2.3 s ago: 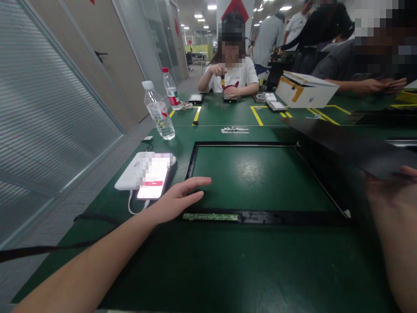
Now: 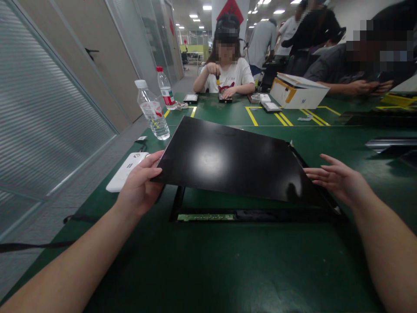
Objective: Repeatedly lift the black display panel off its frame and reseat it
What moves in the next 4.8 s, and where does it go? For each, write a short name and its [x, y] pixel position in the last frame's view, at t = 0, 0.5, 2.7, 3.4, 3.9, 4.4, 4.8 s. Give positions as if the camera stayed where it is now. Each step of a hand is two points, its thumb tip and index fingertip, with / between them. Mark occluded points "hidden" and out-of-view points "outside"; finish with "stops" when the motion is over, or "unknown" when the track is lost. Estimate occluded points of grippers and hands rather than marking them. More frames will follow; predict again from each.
black display panel: [236, 161] [236, 163] [247, 170] stops
left hand: [164, 169]/[168, 154] [169, 175]/[167, 159] [191, 183]/[184, 172] [193, 183]/[189, 166] stops
right hand: [317, 170]/[319, 157] [316, 167]/[318, 158] [311, 170]/[314, 161] [309, 171]/[311, 163] [309, 172]/[309, 167] [316, 173]/[312, 173] [312, 179]/[305, 174]

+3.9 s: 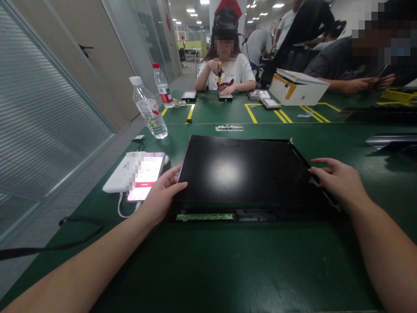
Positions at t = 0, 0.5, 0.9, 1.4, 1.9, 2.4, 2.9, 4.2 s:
left hand: [191, 184]/[187, 166] [191, 185]/[187, 167] [191, 185]/[189, 166] [190, 187]/[185, 170] [190, 188]/[185, 170] [190, 184]/[187, 166] [188, 184]/[187, 169] [190, 185]/[188, 178]
right hand: [309, 170]/[309, 165] [316, 171]/[312, 170] [312, 176]/[305, 172] stops

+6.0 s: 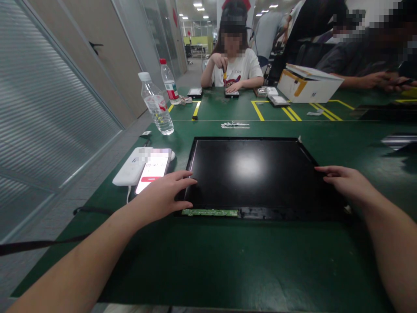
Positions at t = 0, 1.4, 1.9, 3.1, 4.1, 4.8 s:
left hand: [189, 204]/[196, 183] [188, 201]/[199, 190] [191, 198]/[198, 187] [185, 185]/[194, 180] [184, 182]/[194, 170] [191, 175]/[186, 163]

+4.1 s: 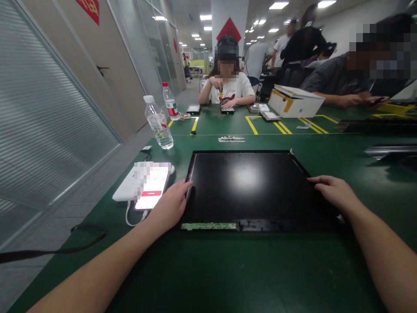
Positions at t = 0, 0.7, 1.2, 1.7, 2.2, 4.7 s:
black display panel: [249, 183] [249, 181] [250, 182] [249, 181] [250, 181] [346, 157]
left hand: [183, 196]/[193, 184] [191, 189]/[186, 176] [197, 193]/[192, 176] [195, 191]/[194, 173] [196, 190]/[195, 173] [208, 236]/[222, 218]
right hand: [317, 186]/[307, 182] [316, 185]/[307, 182] [315, 185]/[308, 183] [314, 186]/[307, 183] [312, 185]/[307, 182] [398, 168]/[399, 176]

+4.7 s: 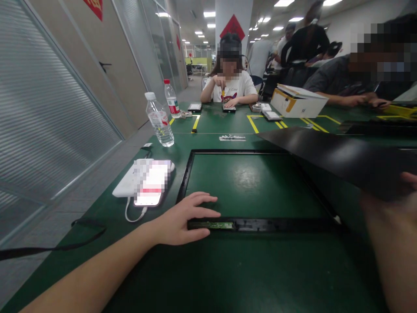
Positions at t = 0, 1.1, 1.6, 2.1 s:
black display panel: [349, 158] [356, 164] stops
left hand: [206, 234]/[221, 217] [206, 234]/[225, 224] stops
right hand: [401, 170]/[402, 179] [382, 179]/[394, 181] [374, 181]/[385, 179] [371, 184]/[381, 184]

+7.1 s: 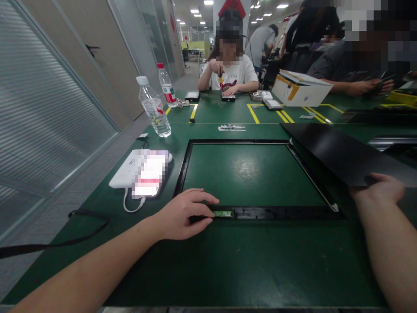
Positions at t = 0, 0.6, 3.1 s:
left hand: [208, 219]/[214, 219] [210, 212]/[216, 209] [184, 216]/[200, 205]
right hand: [368, 173]/[377, 171] [367, 173]/[379, 171] [377, 165]/[369, 156]

